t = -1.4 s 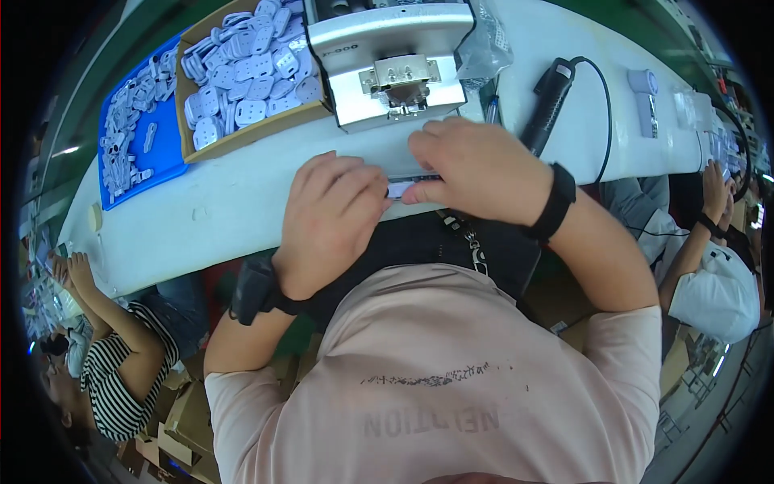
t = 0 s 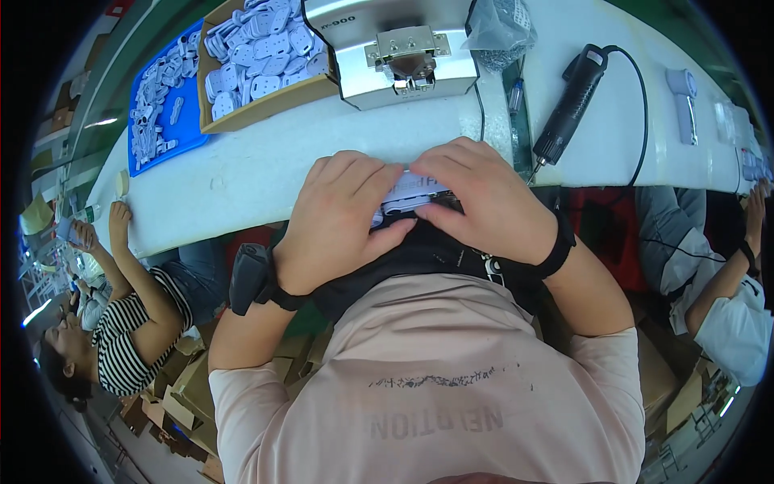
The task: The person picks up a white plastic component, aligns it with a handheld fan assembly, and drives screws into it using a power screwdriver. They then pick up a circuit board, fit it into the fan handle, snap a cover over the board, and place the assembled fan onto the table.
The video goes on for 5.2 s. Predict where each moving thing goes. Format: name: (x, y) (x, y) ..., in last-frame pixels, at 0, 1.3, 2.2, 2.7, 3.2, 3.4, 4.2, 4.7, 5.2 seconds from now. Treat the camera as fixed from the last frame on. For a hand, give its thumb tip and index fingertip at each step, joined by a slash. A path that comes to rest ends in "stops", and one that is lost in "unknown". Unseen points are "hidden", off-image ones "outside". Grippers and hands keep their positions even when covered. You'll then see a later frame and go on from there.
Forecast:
lavender handheld fan: (409, 196) (258, 206) (139, 218) stops
lavender handheld fan: (685, 103) (685, 103) (685, 103) (688, 113) (563, 155) (527, 153) (479, 160) (413, 206) (408, 220)
left hand: (400, 214)/(403, 172) (272, 225)/(247, 189) (234, 189)/(218, 175) (240, 184)/(232, 169) (245, 182)/(238, 166) (246, 182)/(239, 168) (258, 189)/(244, 168) (392, 280)/(355, 167) (394, 286)/(368, 184)
right hand: (432, 210)/(420, 173) (472, 150)/(458, 122) (662, 140)/(668, 135) (705, 127)/(705, 132) (649, 149)/(628, 141) (618, 134)/(593, 128) (557, 117)/(537, 112) (466, 208)/(474, 143) (435, 239)/(432, 195)

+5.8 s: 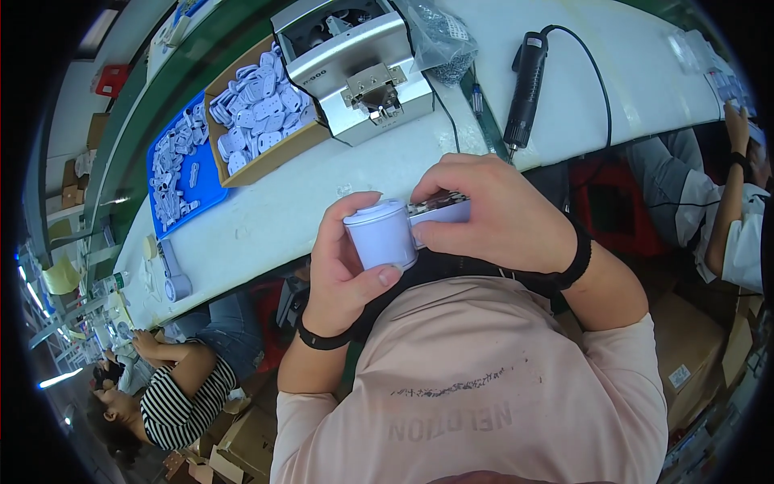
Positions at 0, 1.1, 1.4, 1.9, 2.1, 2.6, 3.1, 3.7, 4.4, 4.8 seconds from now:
lavender handheld fan: (410, 225) (422, 229) (421, 224) (419, 188) (420, 166) (421, 163) (424, 179) (412, 184) (409, 175) (412, 177)
white plastic end cap: hidden hidden hidden hidden hidden hidden (363, 205) (352, 187) (377, 171) (397, 174)
left hand: (401, 272)/(372, 194) (408, 284)/(418, 319) (407, 282)/(418, 313) (407, 226)/(394, 198) (339, 202)/(323, 180) (269, 121)/(264, 106) (365, 229)/(358, 203) (371, 221)/(357, 191) (374, 200)/(381, 169) (406, 196)/(417, 168)
right hand: (432, 230)/(428, 201) (473, 193)/(440, 154) (472, 190)/(441, 149) (442, 216)/(431, 150) (432, 193)/(424, 148) (422, 190)/(416, 153) (426, 203)/(417, 163) (420, 208)/(411, 164) (416, 198)/(407, 154) (421, 199)/(409, 155)

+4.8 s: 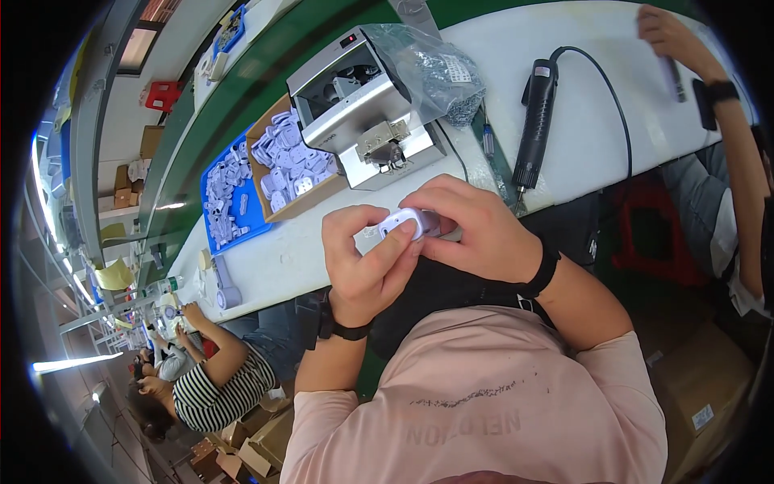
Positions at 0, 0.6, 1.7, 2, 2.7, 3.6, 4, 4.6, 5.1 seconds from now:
lavender handheld fan: (417, 224) (423, 221) (405, 248) (396, 248) (398, 240) (401, 242) (399, 244) (402, 234) (403, 231)
black power screwdriver: (535, 123) (538, 119) (370, 153) (333, 107) (186, 274) (187, 260) (297, 125) (173, 288) (172, 288)
white plastic end cap: (400, 224) (412, 235) (400, 247) (391, 246) (396, 238) (402, 238) (396, 242) (398, 231) (400, 228)
left hand: (413, 240)/(414, 220) (426, 256)/(403, 237) (415, 262)/(390, 243) (413, 253)/(382, 241) (413, 245)/(385, 219) (420, 255)/(385, 222) (418, 258)/(378, 223) (417, 249)/(386, 223) (420, 248)/(397, 230)
right hand: (426, 243)/(412, 206) (541, 124)/(548, 117) (381, 148)/(375, 84) (336, 138)/(321, 99) (231, 319)/(156, 200) (238, 282)/(184, 188) (337, 128)/(323, 86) (243, 335)/(173, 213) (254, 324)/(207, 236)

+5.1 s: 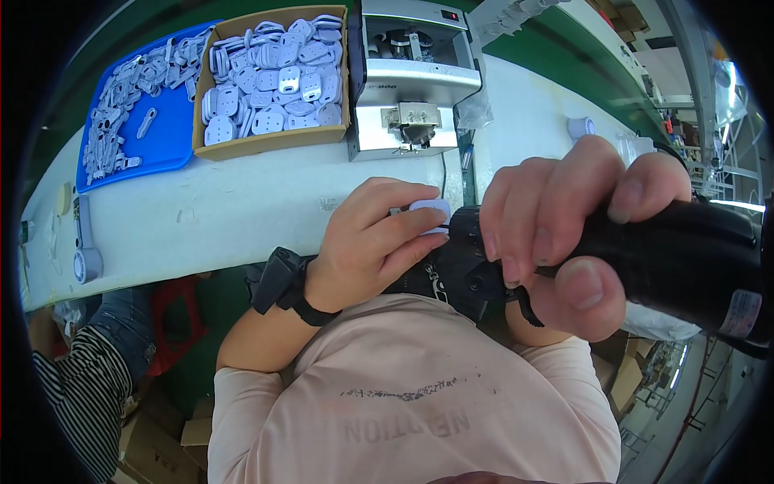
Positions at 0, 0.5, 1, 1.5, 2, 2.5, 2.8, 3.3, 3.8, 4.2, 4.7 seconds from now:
lavender handheld fan: (421, 218) (442, 210) (328, 199) (340, 204) (340, 204) (344, 207) (344, 209) (349, 208) (353, 207) (355, 206) (364, 224)
black power screwdriver: (617, 252) (627, 211) (495, 162) stops
white plastic end cap: (429, 214) (448, 208) hidden hidden hidden hidden hidden hidden hidden hidden hidden
narrow lavender handle cover: (146, 122) (146, 122) (146, 122) (149, 112) (366, 233) (375, 207) (367, 199) (355, 204) (358, 204) (358, 202) (367, 229)
left hand: (437, 239)/(441, 217) (426, 227)/(442, 194) (390, 220)/(402, 196) (149, 122)/(149, 96) (353, 257)/(357, 232) (334, 234)/(338, 196) (342, 226)/(348, 188) (343, 219)/(346, 198) (340, 221)/(346, 198) (339, 222)/(348, 200) (342, 246)/(352, 216)
right hand: (571, 315)/(635, 196) (668, 187)/(651, 142) (502, 137)/(507, 135) (526, 158)/(534, 144) (380, 245)/(375, 216) (392, 220)/(393, 203) (384, 211)/(385, 195) (375, 216)/(378, 203) (379, 220)/(378, 202) (379, 223)/(379, 208) (380, 241)/(376, 213)

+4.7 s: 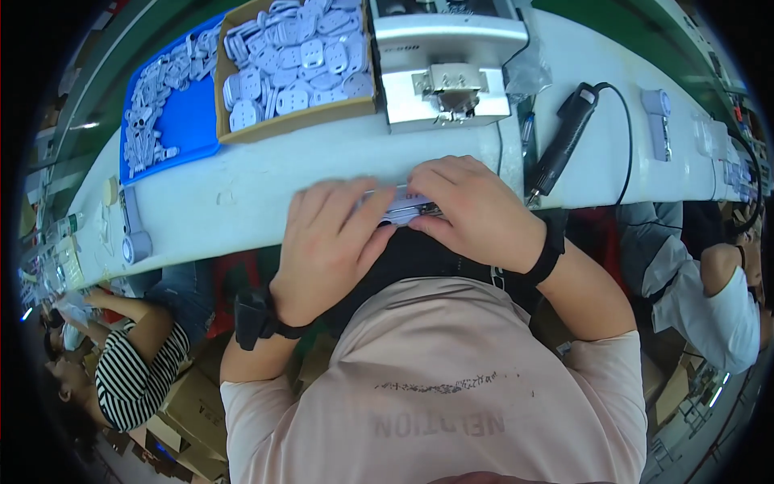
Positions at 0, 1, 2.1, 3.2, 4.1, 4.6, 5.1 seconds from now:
lavender handheld fan: (403, 206) (400, 193) (146, 220) (147, 228) stops
lavender handheld fan: (658, 121) (658, 121) (658, 121) (582, 220) (456, 198) (457, 193) (460, 189)
narrow lavender handle cover: (405, 212) (407, 194) hidden hidden hidden hidden hidden
left hand: (381, 228)/(390, 197) (393, 215)/(394, 184) (150, 226)/(134, 231) (447, 245)/(438, 155) (283, 157)/(265, 118) (336, 68)/(326, 51) (325, 114)/(326, 93)
right hand: (425, 222)/(420, 191) (426, 209)/(415, 182) (614, 152)/(613, 137) (631, 226)/(616, 180) (451, 225)/(449, 175) (455, 214)/(456, 170) (459, 213)/(464, 166)

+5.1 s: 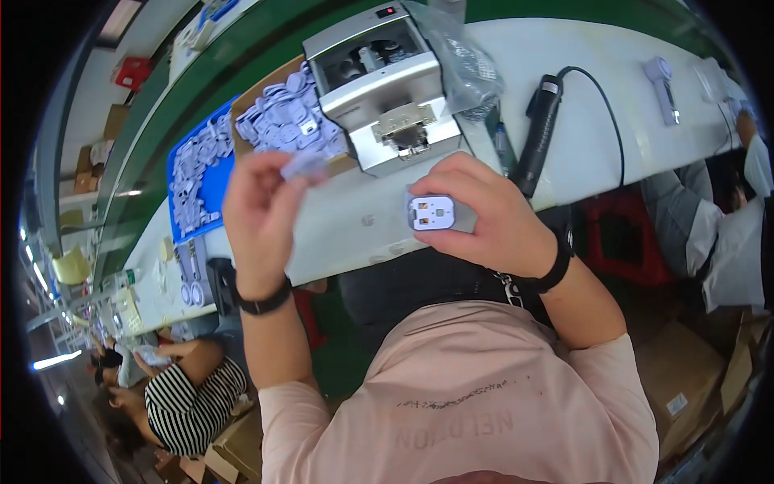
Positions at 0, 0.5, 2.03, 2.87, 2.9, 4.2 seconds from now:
lavender handheld fan: (431, 212) (437, 225) (434, 238) (438, 229) (437, 229) (437, 222)
black power screwdriver: (537, 134) (537, 134) (463, 44) (395, 202) (386, 205) (471, 145)
white plastic end cap: (305, 166) (430, 227) (439, 235) (441, 224) (439, 223) (440, 217)
left hand: (309, 177)/(307, 162) (420, 239)/(425, 209) (451, 249)/(433, 214) (453, 234)/(433, 203) (452, 234)/(433, 203) (457, 240)/(426, 199)
right hand: (436, 232)/(424, 192) (433, 244)/(421, 199) (377, 96)/(374, 40) (411, 299)/(316, 51) (399, 306)/(305, 62) (536, 139)/outside

